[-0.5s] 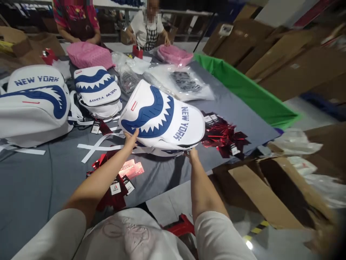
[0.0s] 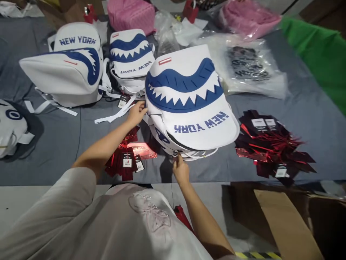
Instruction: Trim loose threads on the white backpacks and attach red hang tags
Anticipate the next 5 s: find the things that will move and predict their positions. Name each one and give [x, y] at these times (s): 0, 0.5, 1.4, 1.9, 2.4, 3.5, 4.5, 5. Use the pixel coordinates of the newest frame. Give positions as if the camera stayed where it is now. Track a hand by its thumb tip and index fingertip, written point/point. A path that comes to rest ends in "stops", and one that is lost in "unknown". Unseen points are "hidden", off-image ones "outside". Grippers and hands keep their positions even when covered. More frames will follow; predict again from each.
white shark-mouth New York backpack: [188, 103] [175, 102] stops
red hang tag: hidden [124, 155] [140, 167] [152, 167] [163, 167] [173, 162] hidden hidden
left hand: [148, 109]/[147, 103] [118, 147]/[121, 146] [146, 154]/[148, 153] [165, 155]/[168, 156] [175, 159]/[176, 160] [176, 156]/[179, 157] [175, 163]/[173, 162] [175, 162]/[172, 161]
right hand: [174, 161]/[175, 153] [126, 148]/[128, 148] [144, 156]/[145, 159] [179, 158]/[178, 154] [186, 157]/[184, 158] [182, 157]/[177, 156] [176, 161]/[175, 163] [154, 151]/[153, 154]

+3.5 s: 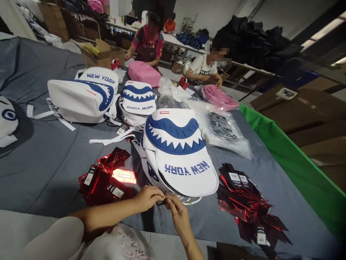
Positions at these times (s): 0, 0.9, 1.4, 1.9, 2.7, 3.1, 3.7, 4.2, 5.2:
left hand: [162, 196]/[165, 198] [160, 204]/[158, 203] [159, 202]/[157, 200] [158, 204]/[156, 202] [155, 197]/[156, 202] [155, 198]/[154, 202] [155, 197]/[155, 199] [153, 198]/[154, 198] [155, 200]/[155, 200]
right hand: [168, 199]/[163, 197] [161, 201]/[159, 204] [141, 186]/[140, 189] [161, 201]/[160, 205] [160, 199]/[157, 201] [160, 199]/[157, 202] [160, 198]/[157, 201] [159, 199]/[156, 202] [159, 198]/[158, 197]

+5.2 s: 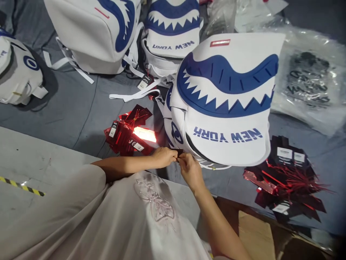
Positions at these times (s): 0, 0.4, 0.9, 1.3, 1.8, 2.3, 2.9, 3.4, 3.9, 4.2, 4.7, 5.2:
red hang tag: hidden hidden hidden hidden hidden hidden hidden [135, 154] [150, 173] [154, 169] [156, 165] [169, 166]
left hand: [176, 159]/[176, 159] [178, 161]/[177, 158] [177, 159]/[176, 158] [177, 161]/[176, 160] [176, 160]/[176, 160] [173, 155]/[177, 154] [135, 122]/[136, 116] [137, 116]/[134, 107] [168, 164]/[170, 167] [174, 157]/[179, 152] [174, 154]/[176, 156] [173, 156]/[177, 153]
right hand: [181, 159]/[180, 157] [182, 158]/[182, 157] [182, 157]/[182, 158] [182, 157]/[181, 157] [180, 156]/[180, 156] [180, 156]/[180, 154] [133, 130]/[134, 131] [145, 144]/[142, 148] [177, 167]/[176, 162] [183, 159]/[182, 153] [181, 158]/[178, 156] [181, 165]/[184, 168]

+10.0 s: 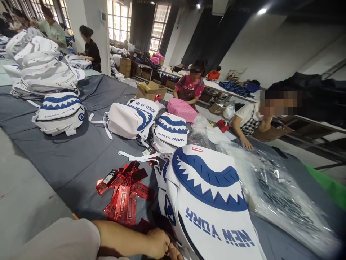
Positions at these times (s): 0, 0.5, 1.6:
left hand: [166, 250]/[168, 253] [165, 246]/[166, 247] [131, 174]/[133, 173]

